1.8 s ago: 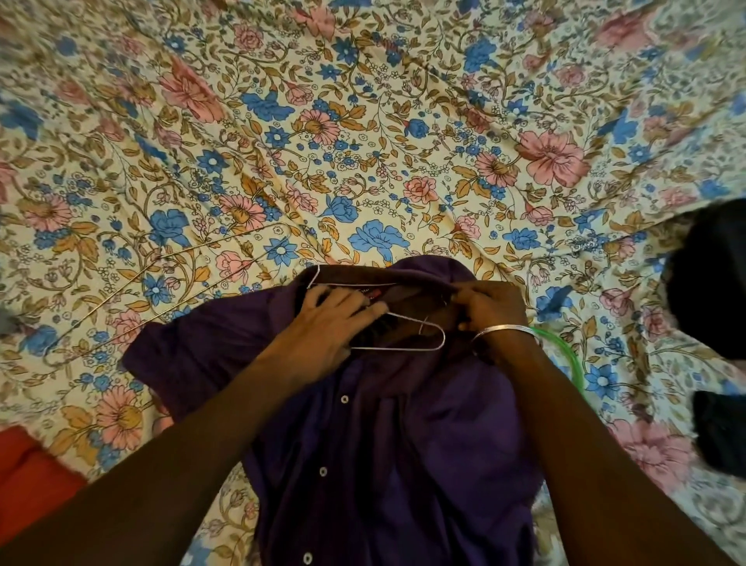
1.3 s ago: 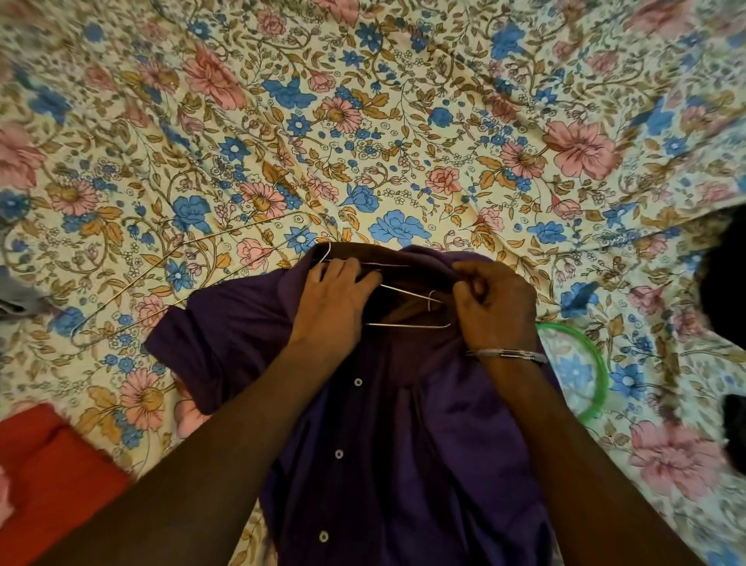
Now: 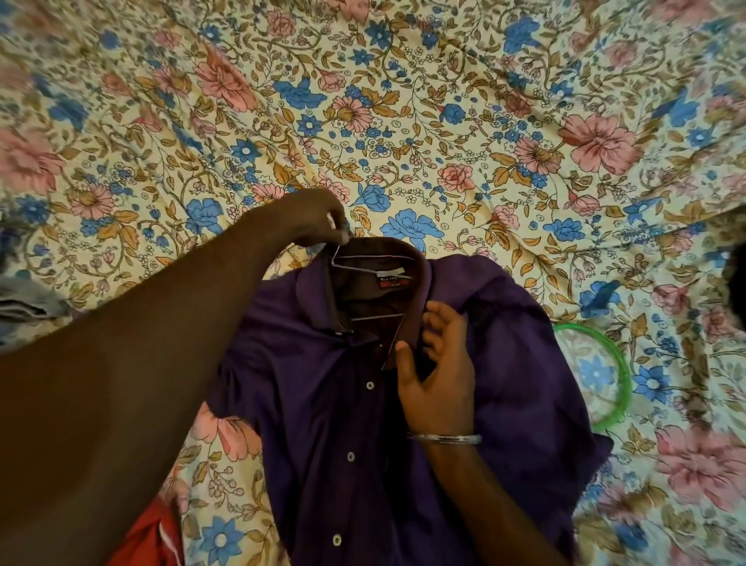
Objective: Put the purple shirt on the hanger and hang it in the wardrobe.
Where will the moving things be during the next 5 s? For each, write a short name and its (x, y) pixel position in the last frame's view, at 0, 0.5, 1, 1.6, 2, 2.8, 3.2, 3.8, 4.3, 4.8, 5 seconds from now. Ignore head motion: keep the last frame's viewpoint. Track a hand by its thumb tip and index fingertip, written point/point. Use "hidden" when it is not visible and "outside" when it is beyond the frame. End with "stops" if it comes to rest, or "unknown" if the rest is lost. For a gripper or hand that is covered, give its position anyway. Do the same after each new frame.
purple shirt: (390, 432) (397, 367) (389, 402) (390, 413) (396, 414) (383, 410) (379, 412) stops
metal wire hanger: (356, 278) (368, 264) stops
left hand: (344, 238)/(338, 233) (374, 379)/(341, 369) (364, 467)/(358, 440) (387, 333)/(389, 316) (393, 310)/(387, 316) (375, 330)/(376, 322) (373, 331)/(375, 327) (382, 339)/(387, 327) (379, 320)/(376, 319) (384, 324)/(388, 325) (376, 333)/(382, 331)
right hand: (400, 343)/(428, 305) (380, 402)/(397, 388) (385, 419)/(400, 411) (405, 333)/(406, 342) (405, 336)/(412, 343) (384, 337)/(380, 333) (389, 336)/(383, 339) (380, 349)/(379, 342) (393, 326)/(392, 344) (402, 332)/(398, 342) (387, 334)/(386, 340)

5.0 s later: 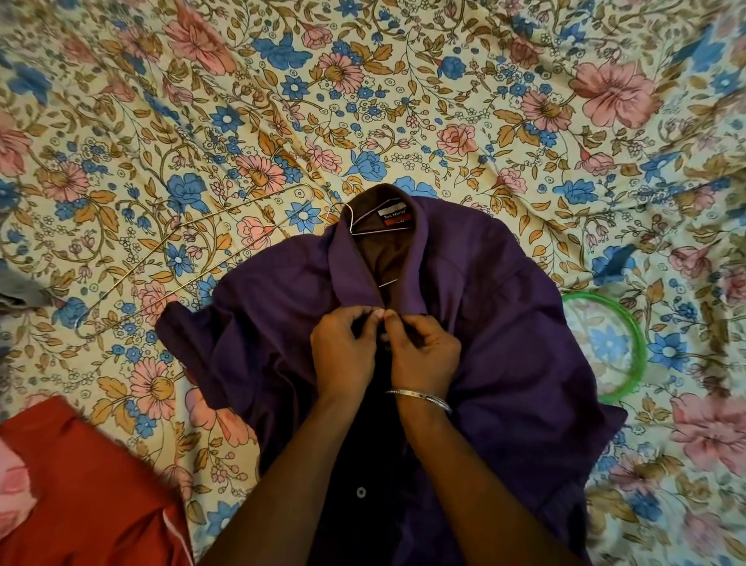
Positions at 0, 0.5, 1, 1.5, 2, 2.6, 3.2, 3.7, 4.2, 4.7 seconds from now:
purple shirt: (382, 397) (382, 394) (382, 395) (382, 395) (385, 392) (397, 392) (402, 382) (400, 370) (409, 394) (419, 424)
metal wire hanger: (365, 237) (365, 237) (365, 237) (365, 237) (365, 237) (362, 232) (386, 203) (395, 197) (395, 222) (409, 228)
left hand: (377, 310)/(383, 308) (383, 308)/(388, 306) (381, 315)/(386, 310) (376, 308)/(382, 311) (346, 314)/(344, 298) (350, 297)/(328, 263) (329, 311)/(316, 296) (378, 412)/(362, 422) (381, 227)/(368, 192) (421, 212)/(422, 189)
right hand: (388, 311)/(388, 316) (387, 323)/(386, 317) (389, 324)/(388, 319) (385, 321)/(385, 314) (432, 297)/(443, 290) (387, 224)/(394, 215) (409, 193)/(421, 177) (420, 396)/(438, 399) (435, 214)/(451, 174) (451, 236)/(452, 235)

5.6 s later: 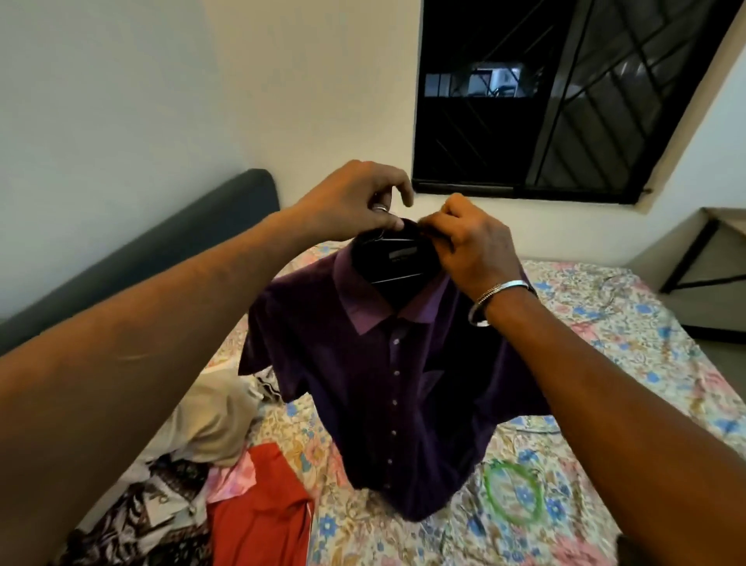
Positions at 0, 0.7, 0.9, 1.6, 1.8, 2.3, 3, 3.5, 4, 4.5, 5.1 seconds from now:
purple shirt: (402, 373) (320, 374) (322, 386) (401, 407) (374, 401) (391, 383) (340, 423) (177, 356) hidden hidden hidden
metal wire hanger: (388, 247) (360, 245) (350, 256) (369, 264) (376, 259) (361, 262) (296, 280) outside hidden hidden hidden
left hand: (402, 227)/(405, 211) (386, 211)/(387, 208) (371, 224)/(372, 217) (395, 229)/(399, 227) (410, 217)/(410, 220) (377, 251)/(377, 247) (334, 231)/(317, 243) outside unknown
right hand: (430, 230)/(427, 222) (449, 277)/(466, 268) (472, 268)/(470, 279) (468, 270)/(486, 261) (475, 302)/(505, 277) (536, 244)/(525, 260) (394, 299)/(398, 305) (143, 211)/(140, 234) unknown

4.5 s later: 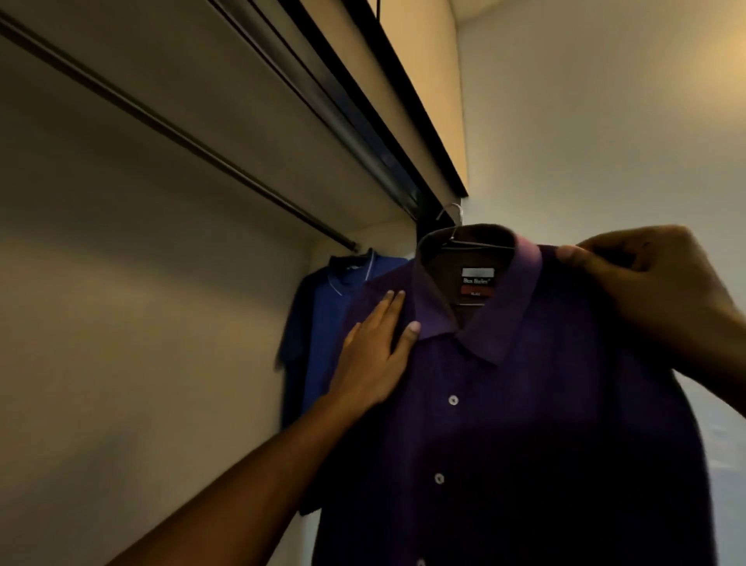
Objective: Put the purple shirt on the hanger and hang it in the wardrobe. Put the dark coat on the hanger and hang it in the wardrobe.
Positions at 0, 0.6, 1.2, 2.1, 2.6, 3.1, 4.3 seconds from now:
purple shirt: (501, 443) (396, 358) (366, 343) (346, 409) (346, 409) hidden hidden
metal wire hanger: (457, 247) (385, 259) (357, 258) (356, 276) (356, 276) hidden hidden
left hand: (415, 322)/(401, 288) (334, 254)/(347, 242) (301, 244)/(314, 215) (351, 377)/(336, 349) (534, 523)/(510, 480) unknown
right hand: (558, 248)/(553, 272) (418, 242)/(423, 253) (382, 244)/(385, 251) (403, 348)/(416, 323) (608, 526)/(625, 485) unknown

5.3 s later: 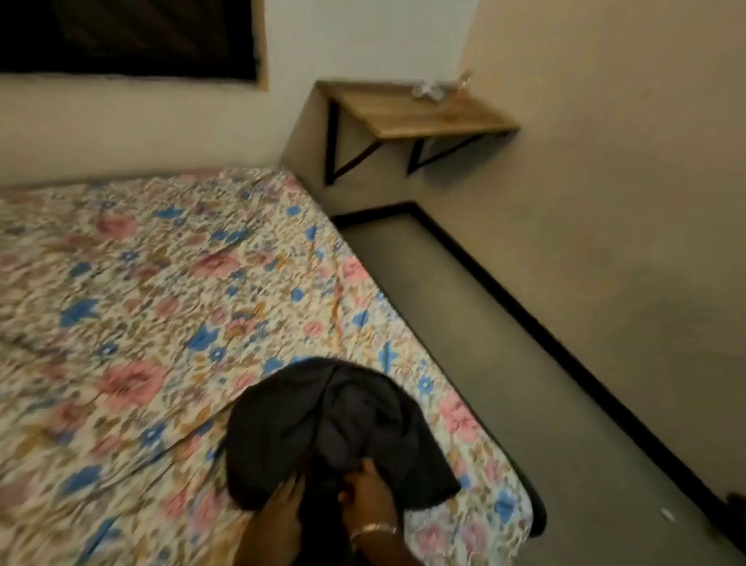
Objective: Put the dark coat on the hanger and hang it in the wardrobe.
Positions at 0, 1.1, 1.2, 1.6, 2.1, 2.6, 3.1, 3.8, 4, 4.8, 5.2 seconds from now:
dark hooded coat: (332, 438) hidden hidden hidden hidden hidden hidden hidden hidden hidden outside

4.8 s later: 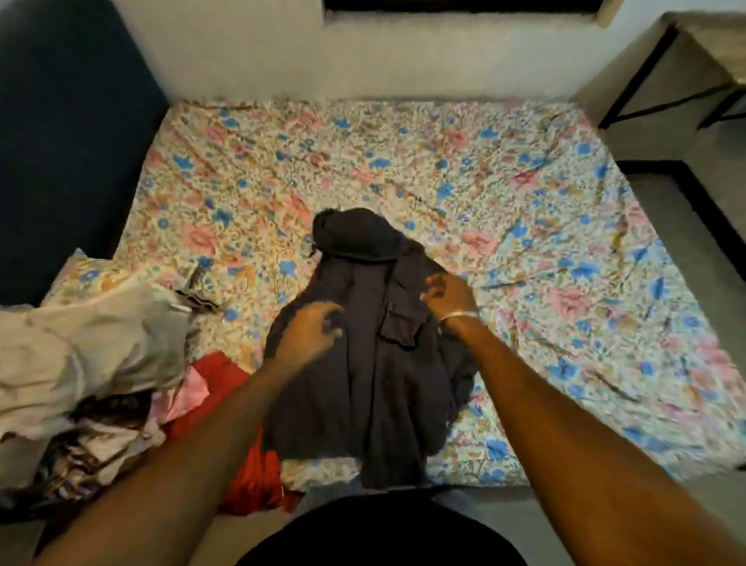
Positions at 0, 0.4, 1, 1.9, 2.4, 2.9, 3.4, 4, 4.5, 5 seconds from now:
dark hooded coat: (373, 344) (361, 329) (363, 324) (369, 331) (377, 334) (380, 328) stops
left hand: (334, 341)/(337, 317) (294, 462)/(285, 429) (297, 408)/(279, 396) (355, 426)/(362, 420) (368, 383)/(362, 392) (372, 396)/(377, 391) (361, 381)/(369, 390) (391, 394)/(386, 389) (390, 386)/(394, 388) (390, 381)/(393, 384)
right hand: (424, 302)/(430, 291) (376, 439)/(376, 431) (371, 445)/(372, 437) (380, 396)/(382, 399) (373, 402)/(375, 402) (383, 382)/(387, 395) (376, 388)/(383, 401) (392, 386)/(394, 387) (398, 379)/(404, 384) (398, 375)/(400, 382)

